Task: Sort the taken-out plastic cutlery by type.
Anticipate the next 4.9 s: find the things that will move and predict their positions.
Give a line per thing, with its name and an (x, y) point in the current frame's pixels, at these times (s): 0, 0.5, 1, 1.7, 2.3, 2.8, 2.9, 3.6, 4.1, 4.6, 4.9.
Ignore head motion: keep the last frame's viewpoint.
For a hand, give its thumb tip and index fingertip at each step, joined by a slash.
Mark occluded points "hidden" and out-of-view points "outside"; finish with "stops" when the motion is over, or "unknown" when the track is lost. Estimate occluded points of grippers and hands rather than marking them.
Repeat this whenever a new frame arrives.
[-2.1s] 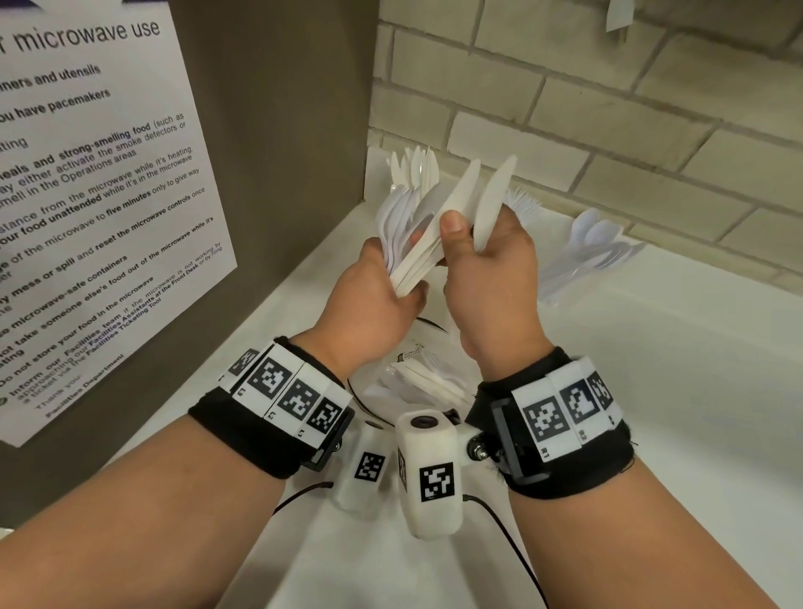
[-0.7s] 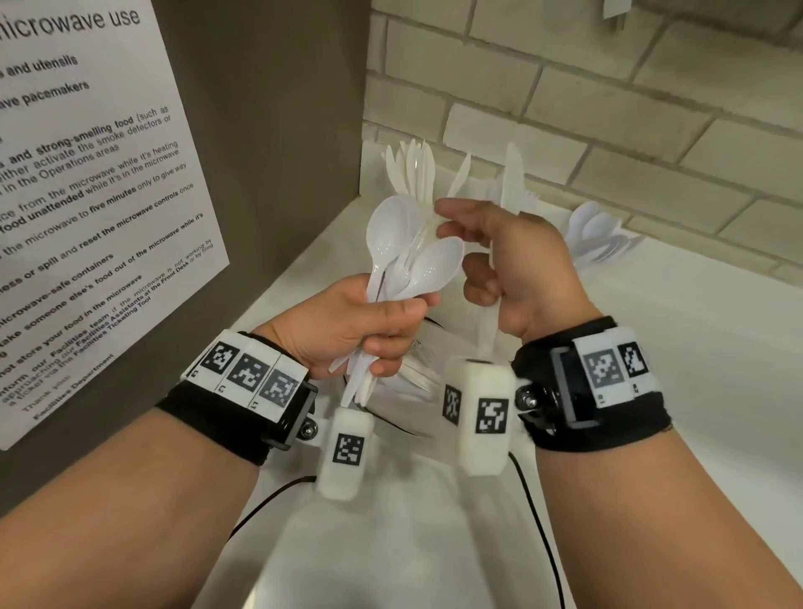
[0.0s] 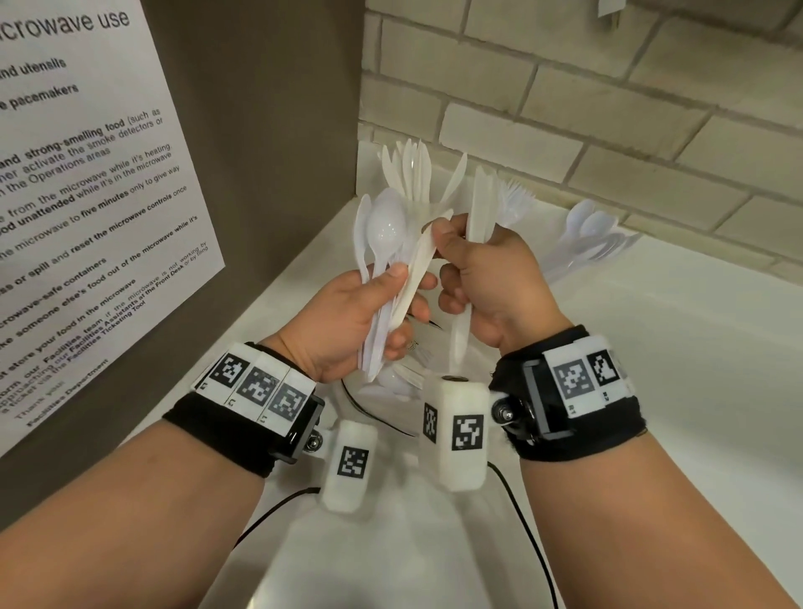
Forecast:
first bunch of white plastic spoons: (380, 270) (353, 263) (326, 232) (344, 233) (413, 256) (429, 273) (429, 273) (424, 284) (440, 288) (413, 266) (414, 255)
first bunch of white plastic knives: (474, 257) (511, 185) (445, 100) hidden hidden hidden hidden hidden hidden hidden hidden
bunch of white plastic forks: hidden hidden hidden hidden (446, 247) (464, 233) (468, 228) (485, 246) (523, 220) (595, 182) (556, 157)
left hand: (407, 263)/(437, 286) (380, 259)/(392, 279) (356, 224)/(350, 244) (372, 228)/(367, 247) (440, 270)/(447, 277) (432, 286)/(438, 288) (426, 285)/(429, 285) (405, 291)/(417, 254) (440, 299)/(438, 322) (423, 273)/(437, 291) (435, 262)/(445, 278)
right hand: (436, 225)/(433, 239) (511, 141)/(489, 142) (436, 78)/(420, 73) (426, 110)/(427, 98) (429, 242)/(439, 170) (466, 220)/(462, 212) (478, 210)/(474, 201) (445, 240)/(444, 242) (494, 182)/(502, 201) (604, 162)/(612, 127) (568, 133)/(566, 111)

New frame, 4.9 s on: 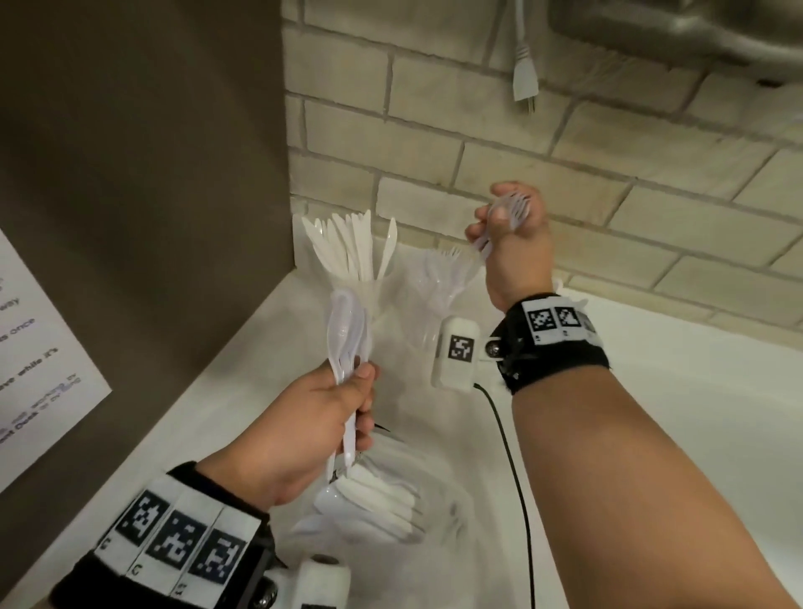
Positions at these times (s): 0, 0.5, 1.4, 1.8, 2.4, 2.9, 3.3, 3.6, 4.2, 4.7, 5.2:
first bunch of white plastic spoons: (346, 358) (344, 362) (463, 371) (605, 253) hidden hidden hidden hidden hidden hidden hidden
second bunch of plastic cutlery, mostly spoons: (366, 502) (366, 502) (366, 502) (366, 502) (366, 502) (350, 485) (348, 499) (352, 490) (390, 471) (424, 372) (391, 297)
second bunch of white plastic knives: hidden hidden hidden hidden hidden hidden hidden hidden (355, 481) (408, 350) (378, 275)
translucent bag with black drawstring: (389, 517) (389, 517) (389, 517) (406, 504) (393, 505) (353, 508) (349, 530) (349, 538) (344, 527) (308, 448) (308, 448)
left hand: (370, 364)/(384, 380) (372, 365)/(384, 380) (444, 423)/(427, 409) (350, 472)/(384, 417) (333, 469)/(377, 426) (331, 519)/(343, 464) (331, 566)/(337, 465) (324, 535)/(336, 446) (300, 530)/(320, 429) (341, 491)/(336, 429) (324, 340)/(380, 373)
right hand: (501, 211)/(496, 193) (455, 251)/(444, 249) (450, 341)/(467, 305) (614, 219)/(650, 193) (523, 280)/(534, 264) (355, 515)/(370, 456) (366, 544)/(384, 467) (371, 540)/(381, 497) (373, 520)/(370, 488) (390, 386)/(385, 379) (350, 299)/(353, 290)

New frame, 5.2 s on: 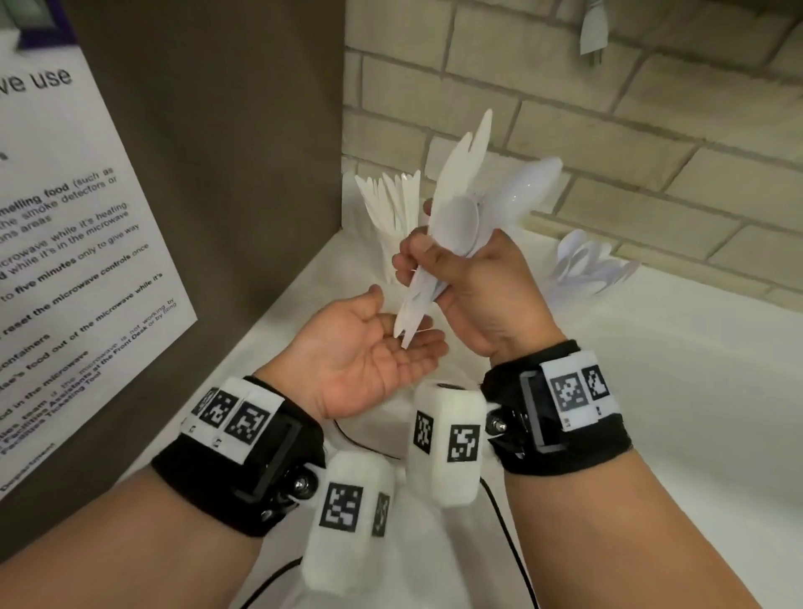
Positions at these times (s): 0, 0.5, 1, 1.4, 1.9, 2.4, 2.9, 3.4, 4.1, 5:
second bunch of plastic cutlery, mostly spoons: (457, 239) (448, 252) (384, 254) (369, 254) (382, 246) (391, 236) (395, 258) (370, 267) (362, 272) (400, 290)
second bunch of white plastic knives: (443, 220) hidden hidden hidden hidden (421, 212) (526, 126) (478, 156) hidden hidden
left hand: (382, 284)/(431, 319) (380, 246)/(431, 279) (414, 238)/(426, 249) (396, 239)/(394, 265) (390, 266)/(372, 254) (388, 275)/(375, 263) (399, 266)/(404, 275) (385, 251)/(408, 258) (386, 244)/(409, 254) (424, 268)/(448, 279)
right hand: (414, 243)/(420, 231) (398, 277)/(398, 278) (361, 342)/(368, 345) (393, 293)/(411, 297) (387, 197)/(417, 223) (432, 166)/(430, 188) (545, 67)/(520, 84) (471, 114)/(455, 119) (426, 187)/(429, 164) (437, 240)/(420, 234)

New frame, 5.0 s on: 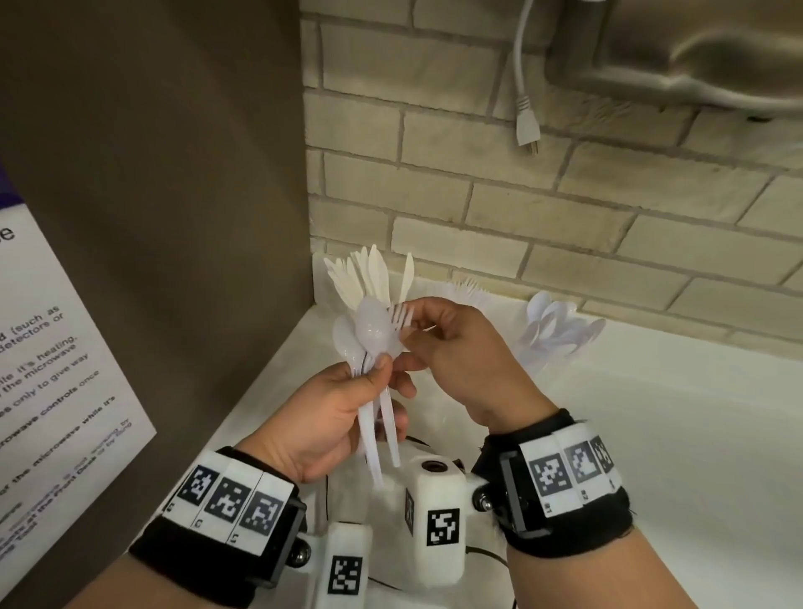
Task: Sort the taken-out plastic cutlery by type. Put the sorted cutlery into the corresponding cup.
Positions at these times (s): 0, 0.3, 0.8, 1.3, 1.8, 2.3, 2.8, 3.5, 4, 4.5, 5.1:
second bunch of plastic cutlery, mostly spoons: (373, 377) (360, 367) (373, 365) (381, 354) (372, 350) (418, 356) (602, 269) hidden hidden hidden hidden
single white plastic fork: (394, 358) (410, 346) (442, 356) (451, 348) hidden hidden hidden hidden hidden hidden hidden
translucent bag with black drawstring: (395, 502) (395, 502) (395, 502) (395, 502) (395, 502) (395, 502) (449, 537) (453, 515) (436, 400) (424, 426) (418, 449)
left hand: (392, 360)/(418, 368) (388, 357)/(410, 367) (396, 363)/(395, 382) (386, 356)/(407, 364) (376, 353)/(392, 370) (425, 369)/(432, 391) (493, 541)/(488, 466) (443, 573)/(457, 505) (418, 422)/(408, 402) (355, 418)/(384, 410) (326, 481)/(275, 385)
right hand: (404, 328)/(387, 322) (433, 290)/(419, 294) (402, 316)/(409, 327) (410, 297)/(413, 304) (481, 279)/(474, 258) (388, 329)/(395, 301) (618, 215)/(628, 217) (525, 294)/(538, 300) (509, 278)/(525, 258) (491, 397)/(481, 428) (532, 499)/(539, 411)

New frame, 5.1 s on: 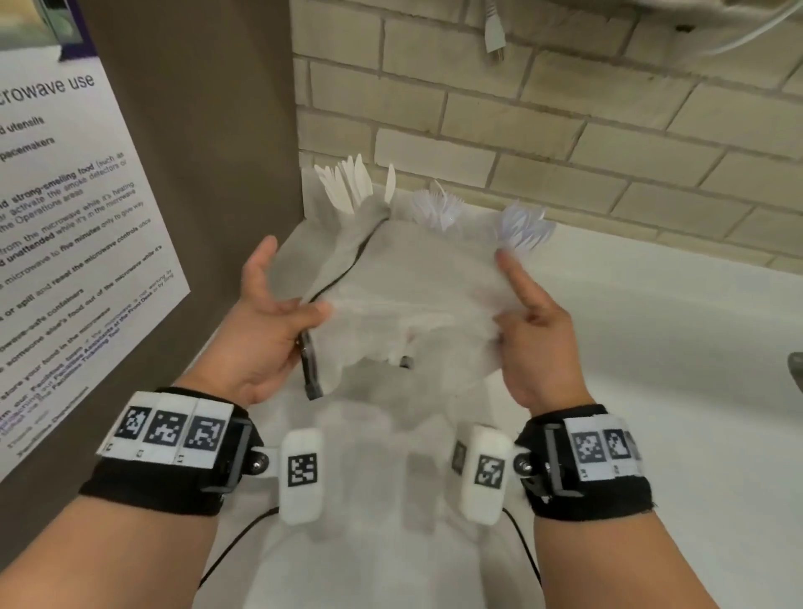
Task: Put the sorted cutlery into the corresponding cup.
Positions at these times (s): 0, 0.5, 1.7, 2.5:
translucent bag with black drawstring: (401, 301) (420, 343) (435, 303) (383, 318)
left hand: (333, 307)/(288, 241) (348, 335)/(351, 286) (403, 301)/(423, 295) (365, 280)/(352, 303)
right hand: (485, 321)/(491, 253) (502, 357)/(482, 322) (434, 327)/(478, 272) (431, 328)/(448, 278)

